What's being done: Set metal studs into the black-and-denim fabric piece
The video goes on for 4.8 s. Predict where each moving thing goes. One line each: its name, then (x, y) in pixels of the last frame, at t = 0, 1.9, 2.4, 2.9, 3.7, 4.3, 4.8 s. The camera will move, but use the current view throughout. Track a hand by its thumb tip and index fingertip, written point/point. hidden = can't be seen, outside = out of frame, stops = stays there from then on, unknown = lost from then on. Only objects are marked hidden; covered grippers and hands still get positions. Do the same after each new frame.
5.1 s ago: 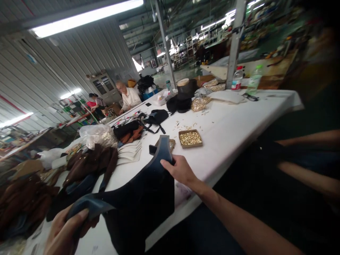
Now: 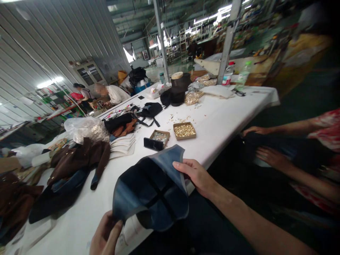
black-and-denim fabric piece: (153, 190) hidden hidden (166, 184) (165, 201) (171, 192) (177, 188)
white stiffener sheet: hidden (121, 142) (115, 132) (115, 142) (155, 162) (153, 185) (162, 181)
right hand: (173, 164)/(175, 176) (119, 140)/(122, 139) (119, 126)/(118, 126) (118, 138)/(124, 140) (161, 169)/(160, 167) (177, 193)/(174, 192) (183, 176)/(178, 172)

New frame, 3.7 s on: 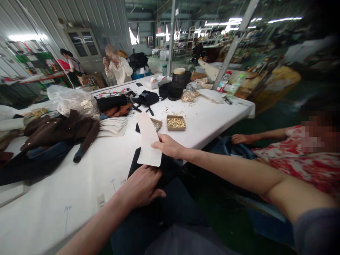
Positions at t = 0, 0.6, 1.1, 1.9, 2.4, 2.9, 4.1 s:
black-and-denim fabric piece: (151, 174) (158, 168) (163, 165) (149, 161) (148, 167) (152, 170) (147, 171)
white stiffener sheet: (149, 140) (143, 160) (150, 159) (148, 173) (148, 167) (141, 158) (138, 176)
left hand: (165, 193)/(161, 179) (153, 187)/(155, 174) (148, 184)/(151, 178) (127, 180)/(132, 181) (130, 160)/(134, 160) (126, 167)/(130, 170) (110, 203)/(126, 188)
right hand: (153, 147)/(152, 146) (163, 169)/(160, 168) (169, 158)/(166, 154) (170, 165)/(152, 155) (164, 180)/(135, 160) (153, 176)/(142, 155) (155, 181)/(135, 165)

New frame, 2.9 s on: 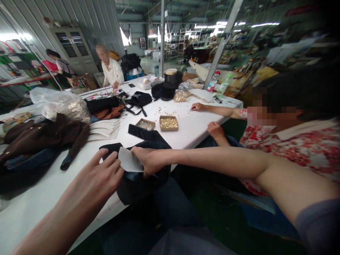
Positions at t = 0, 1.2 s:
white stiffener sheet: (131, 161) (130, 179)
left hand: (113, 172)/(118, 175) (95, 214)/(114, 195)
right hand: (144, 179)/(133, 158) (147, 184)/(127, 168)

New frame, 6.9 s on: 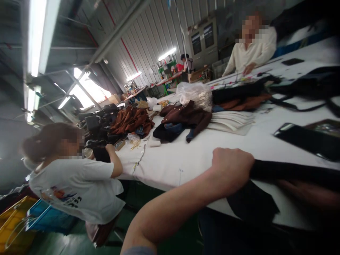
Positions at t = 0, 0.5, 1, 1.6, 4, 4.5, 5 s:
black-and-denim fabric piece: hidden hidden (314, 207) (298, 198) (335, 216) (310, 210) (318, 214)
white stiffener sheet: hidden hidden hidden (338, 233) (287, 198) hidden hidden

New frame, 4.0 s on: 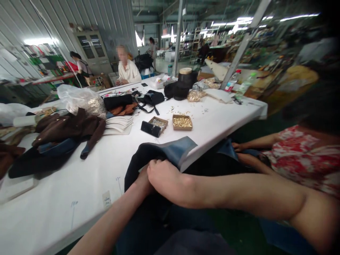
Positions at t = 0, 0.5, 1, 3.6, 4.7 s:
black-and-denim fabric piece: (157, 166) (151, 170) (145, 176) (138, 181) (134, 174)
white stiffener sheet: (143, 169) hidden hidden (138, 185) (134, 183)

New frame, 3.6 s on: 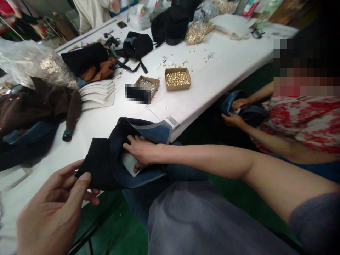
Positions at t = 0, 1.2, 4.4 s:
black-and-denim fabric piece: (130, 157) (122, 154) (130, 136)
white stiffener sheet: (131, 161) (127, 160) (135, 138)
right hand: (136, 169)/(126, 148) (129, 167)/(128, 148) (149, 78)/(146, 77)

